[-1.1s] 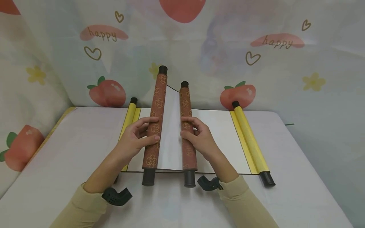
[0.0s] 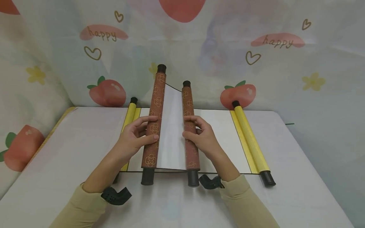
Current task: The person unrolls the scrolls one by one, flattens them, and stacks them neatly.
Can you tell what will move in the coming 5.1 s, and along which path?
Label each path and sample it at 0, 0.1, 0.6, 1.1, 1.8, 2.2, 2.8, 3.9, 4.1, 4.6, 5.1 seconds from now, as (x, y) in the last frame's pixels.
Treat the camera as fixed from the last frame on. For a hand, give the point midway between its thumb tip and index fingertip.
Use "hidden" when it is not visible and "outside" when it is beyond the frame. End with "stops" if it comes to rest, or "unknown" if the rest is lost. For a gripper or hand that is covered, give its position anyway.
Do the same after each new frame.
right hand: (190, 125) (190, 125) (192, 124) (193, 124) (194, 124) (195, 123) (195, 124) (200, 126) stops

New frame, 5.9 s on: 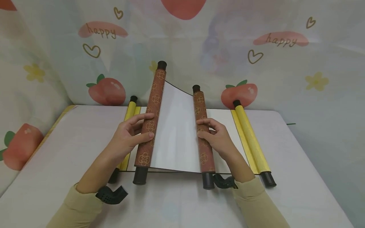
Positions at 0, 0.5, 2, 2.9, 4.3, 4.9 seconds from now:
left hand: (161, 125) (160, 125) (160, 125) (155, 125) (153, 124) (152, 124)
right hand: (204, 128) (203, 128) (207, 130) (209, 131) (211, 131) (212, 131)

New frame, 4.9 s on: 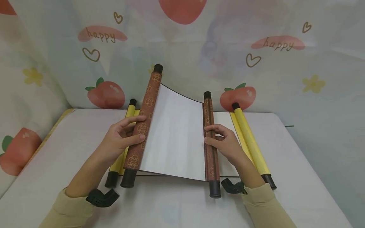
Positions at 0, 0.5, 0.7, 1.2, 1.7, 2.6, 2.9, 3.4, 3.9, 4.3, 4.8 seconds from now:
left hand: (152, 127) (151, 127) (151, 127) (150, 126) (150, 126) (142, 129) (139, 132) (138, 131) stops
right hand: (211, 134) (213, 133) (213, 133) (213, 133) (215, 132) (217, 131) (216, 132) (215, 131) (217, 131) stops

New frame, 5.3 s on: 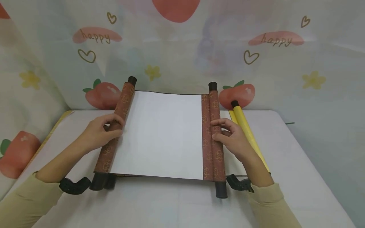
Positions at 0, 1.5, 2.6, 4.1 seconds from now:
red-brown patterned scroll: (166, 135) (172, 137) (171, 138) (173, 141)
right hand: (219, 129) (230, 131) (233, 132) (238, 134)

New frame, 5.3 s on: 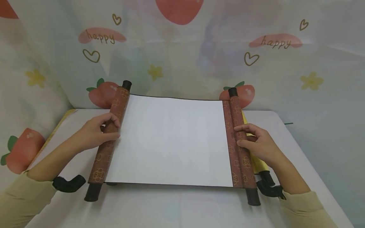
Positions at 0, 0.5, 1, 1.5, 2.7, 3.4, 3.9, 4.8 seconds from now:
left hand: (126, 130) (127, 129) (124, 128) (124, 129) (116, 128) (116, 130) (115, 129) (119, 131)
right hand: (242, 135) (243, 135) (245, 136) (245, 136) (245, 135) (247, 135) (251, 136) (256, 139)

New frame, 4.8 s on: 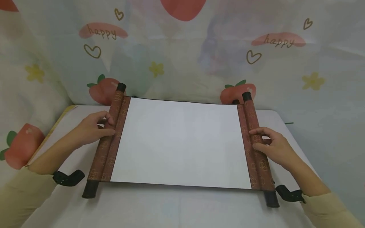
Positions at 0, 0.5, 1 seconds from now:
left hand: (121, 128) (127, 133) (117, 130)
right hand: (257, 138) (258, 142) (246, 139)

